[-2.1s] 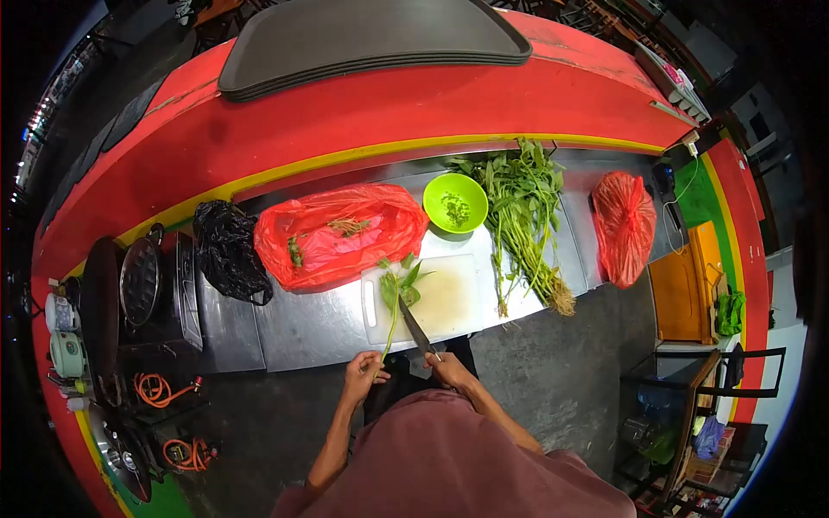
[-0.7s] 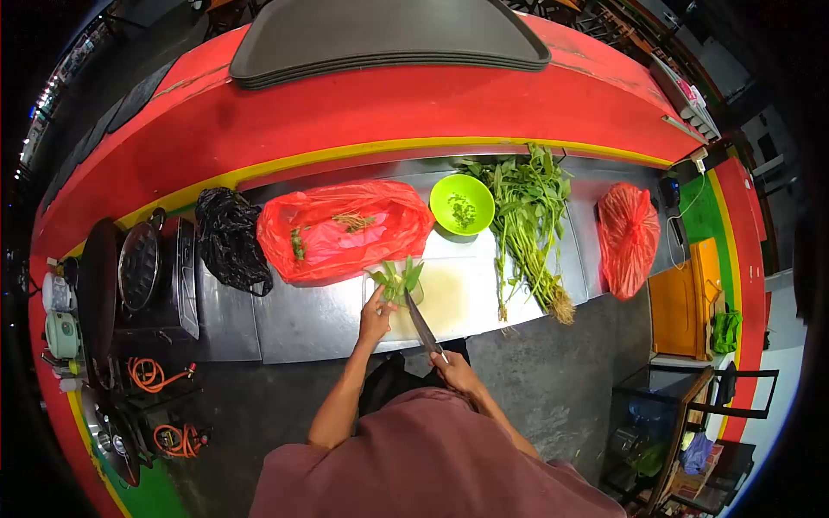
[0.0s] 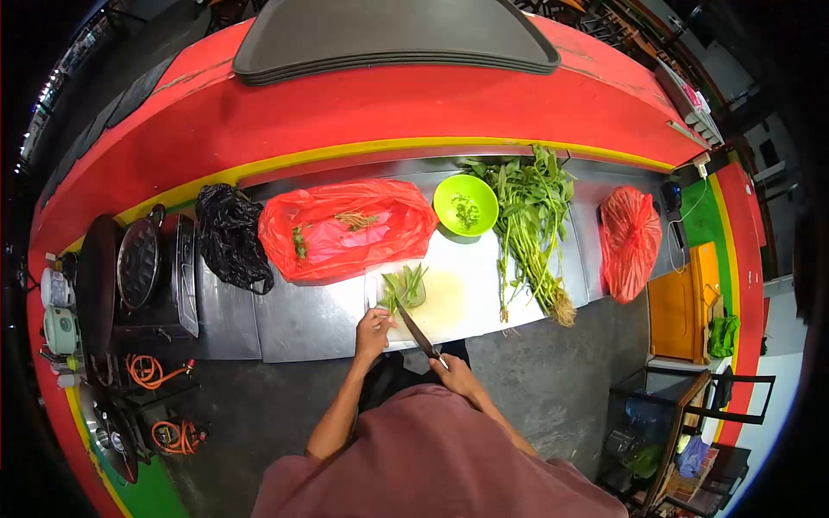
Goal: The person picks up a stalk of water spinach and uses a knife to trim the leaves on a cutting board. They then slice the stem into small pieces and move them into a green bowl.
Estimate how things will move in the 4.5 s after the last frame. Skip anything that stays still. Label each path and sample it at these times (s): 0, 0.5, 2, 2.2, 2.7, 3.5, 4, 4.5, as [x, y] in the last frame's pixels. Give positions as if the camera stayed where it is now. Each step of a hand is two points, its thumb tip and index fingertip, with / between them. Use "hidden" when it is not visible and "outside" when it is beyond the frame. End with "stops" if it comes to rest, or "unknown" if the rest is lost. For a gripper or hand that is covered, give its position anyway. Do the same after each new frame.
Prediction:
kitchen knife: [418, 335] [412, 337] [416, 338] [417, 338] [415, 331] [414, 338] [413, 335] [428, 322]
water spinach stalk: [386, 311] [376, 316] [381, 319] [384, 318] [379, 304] [365, 350] stops

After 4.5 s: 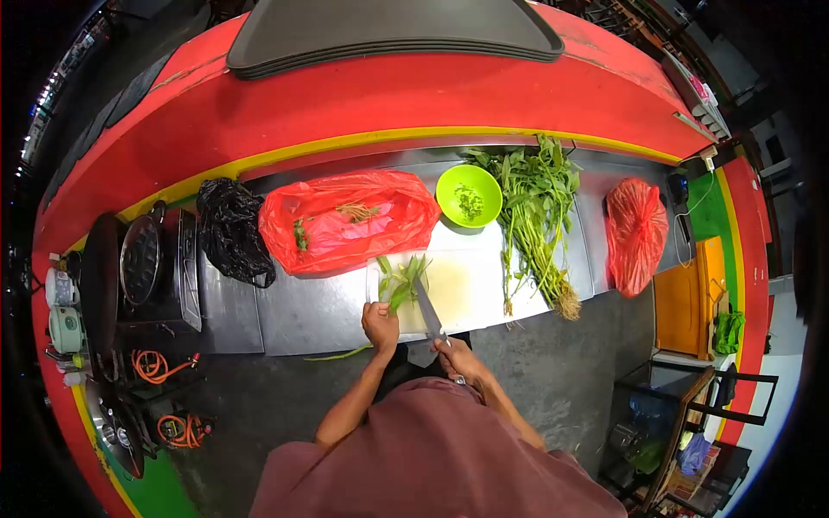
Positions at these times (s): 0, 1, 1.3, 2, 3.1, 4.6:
kitchen knife: [430, 315] [422, 327] [420, 326] [418, 332] [417, 333] [424, 299]
water spinach stalk: [369, 344] [379, 339] [387, 342] [387, 316] [384, 317] [350, 349]
left hand: [390, 304]/[386, 304] [398, 312]/[398, 301] [399, 318]/[399, 310] [392, 306]/[390, 301] [384, 301]/[379, 297] [392, 296]/[388, 292]
right hand: [436, 335]/[434, 349] [431, 348]/[435, 361] [430, 348]/[431, 359] [426, 347]/[428, 360] [426, 350]/[432, 360] [422, 323]/[431, 324]

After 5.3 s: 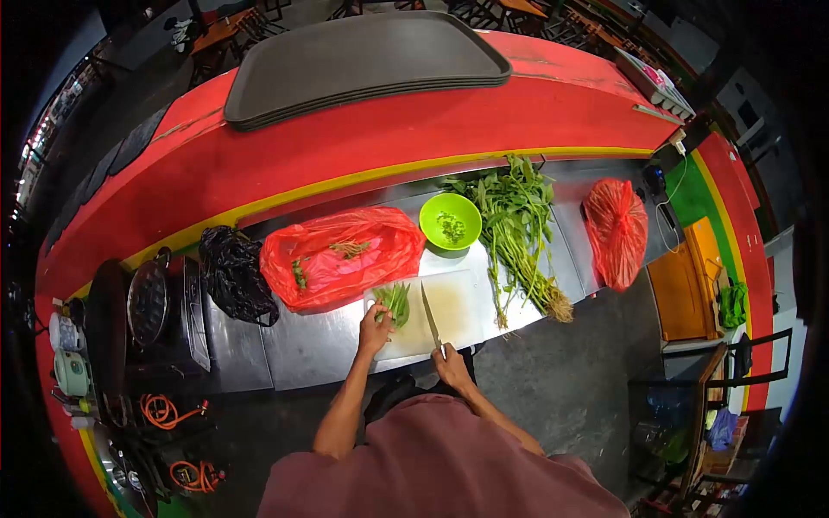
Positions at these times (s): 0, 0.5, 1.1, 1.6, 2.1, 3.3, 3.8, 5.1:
kitchen knife: [430, 320] [454, 312] [468, 319] [444, 319] [429, 324] [517, 298] [548, 293] [560, 336]
water spinach stalk: [381, 319] [348, 357] [371, 351] [430, 319] [394, 270] [440, 286] [501, 304] [533, 372]
left hand: [391, 309]/[387, 308] [408, 309]/[409, 303] [435, 316]/[437, 311] [433, 242]/[440, 239] [334, 218]/[340, 208] [452, 297]/[452, 284] [524, 338]/[523, 323] [550, 343]/[547, 336]
right hand: [434, 346]/[441, 348] [454, 337]/[454, 336] [468, 345]/[468, 342] [438, 353]/[430, 350] [422, 361]/[414, 355] [501, 341]/[492, 345] [532, 336]/[532, 339] [578, 375]/[557, 353]

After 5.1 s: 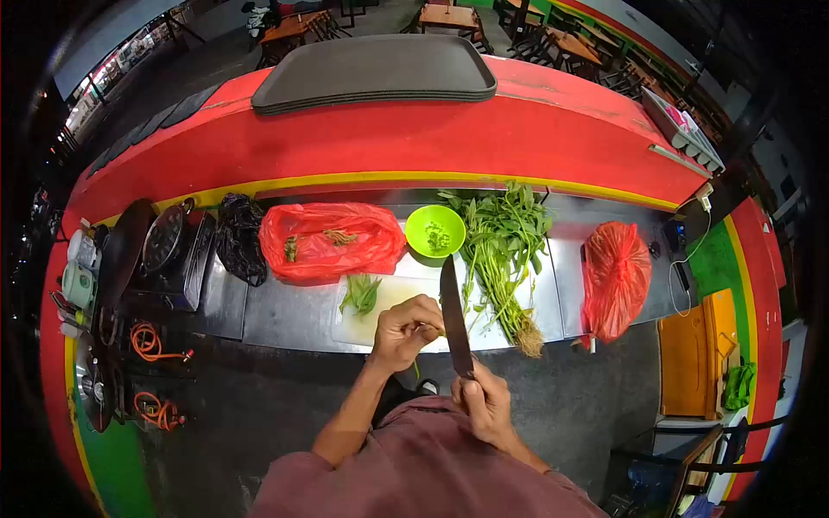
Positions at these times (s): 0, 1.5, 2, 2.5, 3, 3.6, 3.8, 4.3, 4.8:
kitchen knife: [456, 329] [455, 323] [442, 321] [443, 316] [423, 329] [420, 325] [428, 317] [396, 318] [388, 328]
water spinach stalk: [416, 356] [416, 355] [411, 361] [422, 336] [416, 363] [432, 351] [430, 355] [416, 313] [432, 308]
left hand: [439, 330]/[443, 326] [449, 328]/[447, 326] [435, 321]/[435, 316] [440, 333]/[438, 325] [429, 338]/[427, 336] [436, 349]/[434, 338] [438, 329]/[436, 314] [407, 324]/[399, 298] [384, 317]/[395, 311]
right hand: [466, 377]/[453, 348] [458, 378]/[461, 342] [450, 375]/[452, 339] [450, 371]/[451, 337] [441, 381]/[440, 347] [446, 380]/[444, 347] [451, 366]/[449, 335] [434, 359]/[427, 329] [422, 361]/[419, 333]

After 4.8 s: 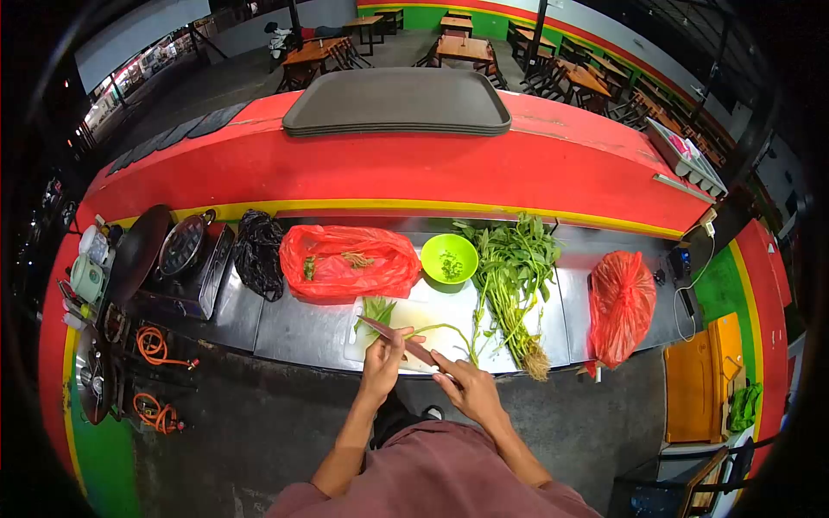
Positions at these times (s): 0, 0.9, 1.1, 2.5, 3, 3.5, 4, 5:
kitchen knife: [405, 343] [415, 367] stops
left hand: [402, 333]/[412, 328] [405, 352]/[412, 354] [402, 361]/[409, 369] [407, 359]/[403, 371] [409, 357]/[403, 371] [413, 359]/[408, 365] [412, 360]/[407, 368] [403, 351]/[398, 357]
right hand: [436, 376]/[435, 349] [435, 383]/[444, 364] [433, 390]/[442, 372] [427, 391]/[440, 385] [425, 389]/[439, 389] [428, 392]/[440, 384] stops

